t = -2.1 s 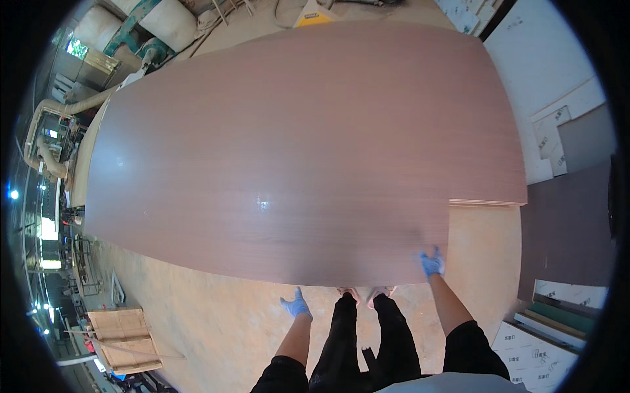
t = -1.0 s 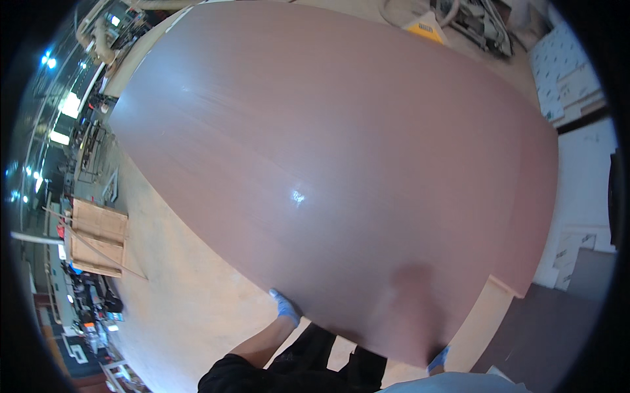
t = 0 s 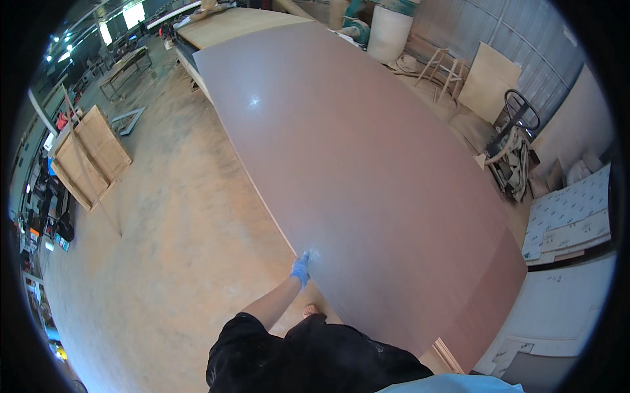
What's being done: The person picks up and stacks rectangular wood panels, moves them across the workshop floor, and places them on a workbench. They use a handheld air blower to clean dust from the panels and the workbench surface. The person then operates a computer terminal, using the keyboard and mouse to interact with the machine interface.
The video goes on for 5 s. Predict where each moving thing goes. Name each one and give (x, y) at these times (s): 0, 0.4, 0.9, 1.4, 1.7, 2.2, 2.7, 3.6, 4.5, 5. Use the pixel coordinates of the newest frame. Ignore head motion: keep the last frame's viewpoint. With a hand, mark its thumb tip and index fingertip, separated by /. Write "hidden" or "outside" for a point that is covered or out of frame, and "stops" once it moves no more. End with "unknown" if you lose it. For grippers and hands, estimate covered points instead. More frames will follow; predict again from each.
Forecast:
large brown wood panel: (354, 177) (323, 127) (291, 76) (252, 51) (234, 43) (221, 34) (211, 31) (214, 28) (216, 29) (221, 34)
left hand: (304, 252)/(310, 255) (299, 222)/(294, 221) (300, 170)/(297, 182) (246, 109)/(243, 122) (226, 90)/(226, 101) (209, 72)/(207, 83) (200, 62)/(199, 71) (187, 77)/(188, 82) (196, 46)/(191, 46) (195, 45)/(193, 45)
right hand: (406, 320)/(395, 319) (367, 269)/(357, 271) (332, 188)/(325, 195) (292, 116)/(306, 118) (262, 92)/(273, 87) (234, 77)/(234, 87) (219, 62)/(221, 70) (223, 53)/(223, 59) (226, 62)/(229, 63) (235, 55)/(237, 57)

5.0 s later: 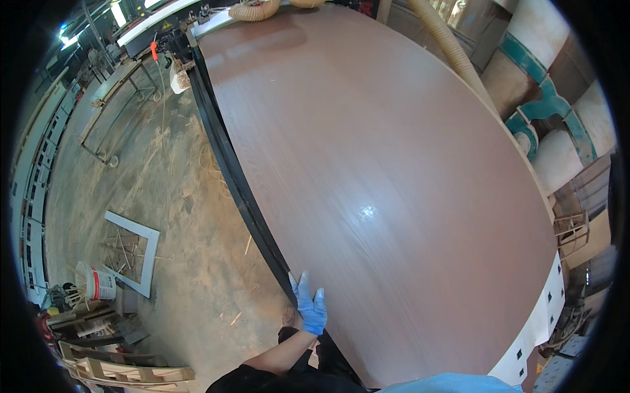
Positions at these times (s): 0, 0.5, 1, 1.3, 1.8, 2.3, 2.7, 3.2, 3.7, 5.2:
large brown wood panel: (379, 167) (352, 150) (337, 126) (338, 124) (353, 113) (353, 109) (329, 96) (344, 75) stops
left hand: (322, 289)/(303, 273) (288, 240)/(278, 222) (257, 172)/(248, 159) (253, 149)/(243, 141) (270, 142)/(263, 133) (279, 143)/(274, 131) (247, 265)/(245, 260) (198, 353)/(201, 355) (131, 299)/(132, 300) (109, 141)/(111, 143)
right hand: (457, 354)/(456, 350) (451, 335)/(449, 331) (438, 346)/(435, 342) (427, 366)/(423, 361) (445, 345)/(442, 343) (437, 320)/(442, 318) (329, 292)/(340, 278) (232, 288)/(233, 279) (205, 245)/(207, 244) (168, 129)/(171, 131)

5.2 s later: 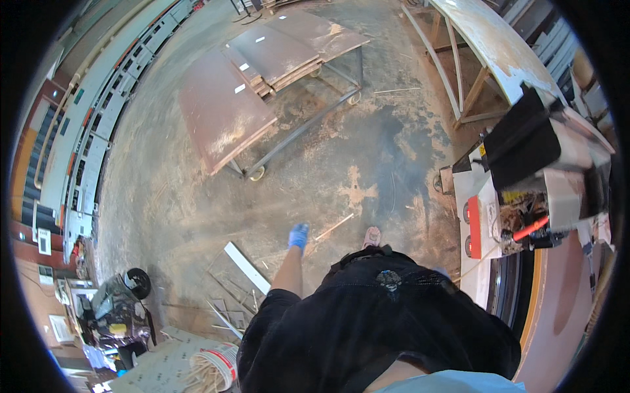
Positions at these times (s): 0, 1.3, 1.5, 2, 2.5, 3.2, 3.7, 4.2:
left hand: (307, 226)/(306, 225) (330, 52)/(314, 53) (331, 43)/(317, 43) (339, 19)/(330, 21) (341, 11)/(335, 11) outside outside outside
right hand: (427, 272)/(428, 273) (451, 102)/(452, 103) (440, 68)/(440, 71) (416, 42)/(416, 44) (416, 30)/(416, 31) (394, 6)/(395, 9) outside outside

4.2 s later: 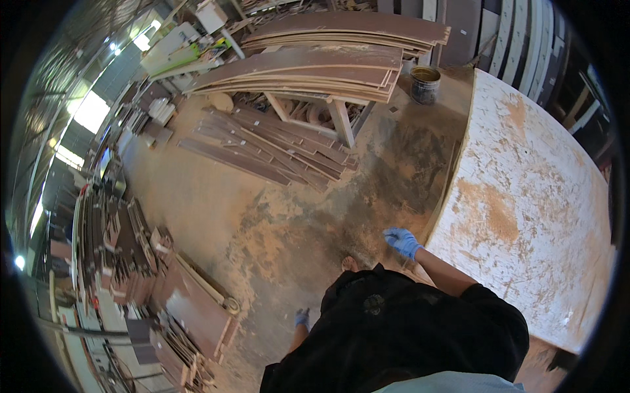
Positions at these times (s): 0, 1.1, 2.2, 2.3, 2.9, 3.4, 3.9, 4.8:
left hand: (305, 305)/(303, 306) (406, 136)/(402, 132) (437, 55)/(428, 47) (438, 55)/(429, 47) (442, 53)/(443, 44) (445, 46)/(445, 39) (445, 36)/(445, 36) (434, 33)/(431, 29)
right hand: (385, 240)/(382, 235) (461, 142)/(462, 141) (479, 75)/(480, 75) (479, 73)/(480, 74) (470, 65)/(471, 65) (474, 63)/(474, 63) (495, 78)/(495, 80) (476, 69)/(477, 72)

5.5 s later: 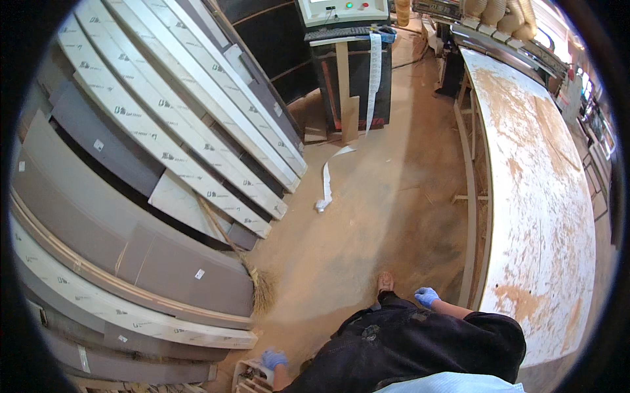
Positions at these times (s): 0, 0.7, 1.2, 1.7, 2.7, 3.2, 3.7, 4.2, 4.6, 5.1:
left hand: (281, 351)/(275, 351) (326, 218)/(322, 219) (344, 82)/(362, 84) (355, 72)/(368, 77) (341, 82)/(352, 87) (355, 78)/(362, 84) (371, 80)/(374, 88) (333, 54)/(327, 49) (329, 49)/(326, 44) (330, 47)/(327, 44)
right hand: (415, 296)/(416, 294) (411, 212)/(411, 213) (386, 71)/(388, 65) (410, 60)/(412, 61) (424, 80)/(420, 86) (394, 85)/(390, 91) (378, 85)/(376, 92) (400, 39)/(404, 34) (390, 36)/(390, 30) (390, 34)/(388, 29)

